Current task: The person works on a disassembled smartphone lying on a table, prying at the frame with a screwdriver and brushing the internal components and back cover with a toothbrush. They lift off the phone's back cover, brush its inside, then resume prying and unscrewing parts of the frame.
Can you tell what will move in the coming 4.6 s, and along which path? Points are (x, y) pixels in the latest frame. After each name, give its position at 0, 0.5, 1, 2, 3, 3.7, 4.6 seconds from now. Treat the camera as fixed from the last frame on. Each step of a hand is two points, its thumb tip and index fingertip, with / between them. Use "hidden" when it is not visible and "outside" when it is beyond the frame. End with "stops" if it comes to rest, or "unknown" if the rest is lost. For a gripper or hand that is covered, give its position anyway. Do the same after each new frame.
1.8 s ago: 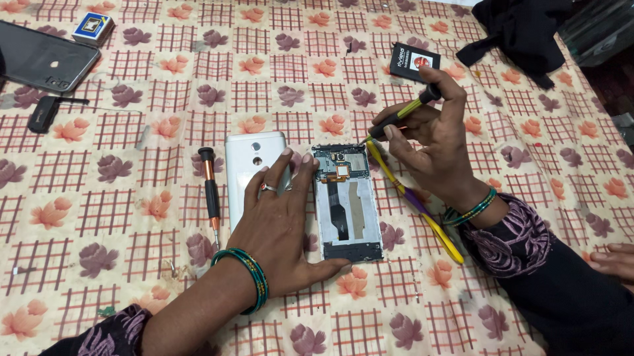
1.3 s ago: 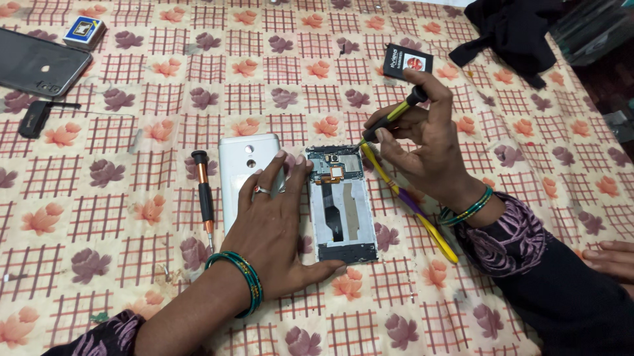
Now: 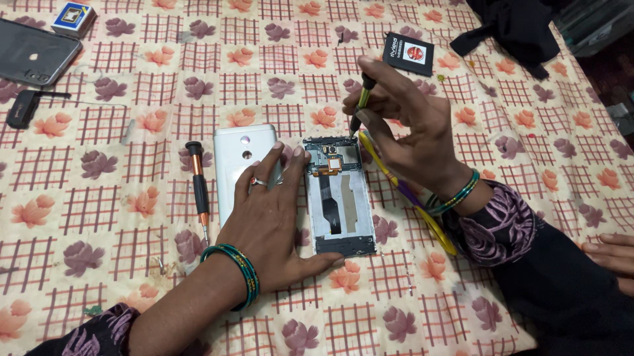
yellow and black screwdriver: (362, 102) (365, 104) (374, 100) (373, 93) (377, 95) (380, 93) (397, 115)
right hand: (361, 116)/(367, 69) (356, 113)/(363, 66) (361, 109)/(377, 53) (374, 111)/(391, 55) (367, 114)/(391, 54) (367, 119)/(389, 50) (382, 127)/(384, 115)

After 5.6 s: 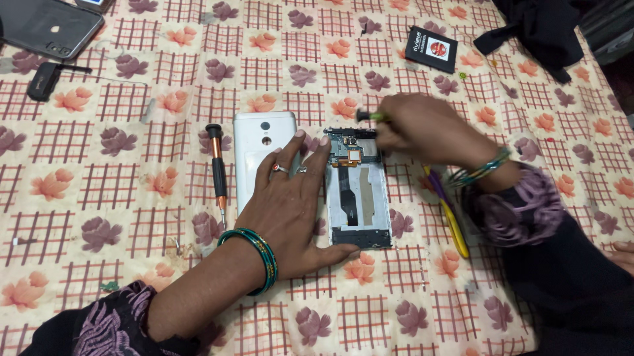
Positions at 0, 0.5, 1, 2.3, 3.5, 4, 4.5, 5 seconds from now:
yellow and black screwdriver: (381, 118) (412, 133) (403, 115) (450, 127) (398, 76) (380, 86) stops
silver phone back cover: (262, 155) (262, 155) (262, 155) (393, 183) (432, 188) stops
yellow and purple toothbrush: (438, 188) (438, 188) (438, 188) (471, 175) hidden hidden hidden hidden
left hand: (354, 252)/(316, 144) (355, 250)/(320, 140) (311, 225)/(269, 114) (381, 221)/(376, 157) (355, 256)/(311, 136) (360, 263)/(312, 141) stops
right hand: (382, 139)/(396, 130) (418, 148)/(433, 144) (400, 146)/(404, 118) (456, 152)/(449, 134) (392, 87)/(390, 67) (379, 94)/(388, 45) (376, 100)/(381, 48) (377, 99)/(382, 53)

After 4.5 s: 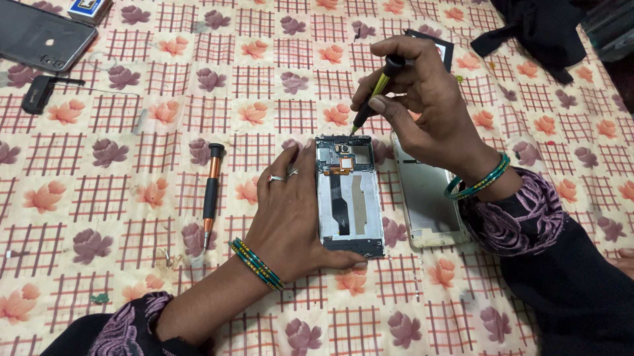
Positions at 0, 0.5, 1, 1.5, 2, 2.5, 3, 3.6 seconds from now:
right hand: (372, 104)/(375, 52) (373, 103)/(375, 57) (356, 117)/(358, 75) (357, 119)/(359, 73) (365, 104)/(377, 64) (367, 106)/(383, 55) (367, 99)/(380, 49) (366, 106)/(372, 49)

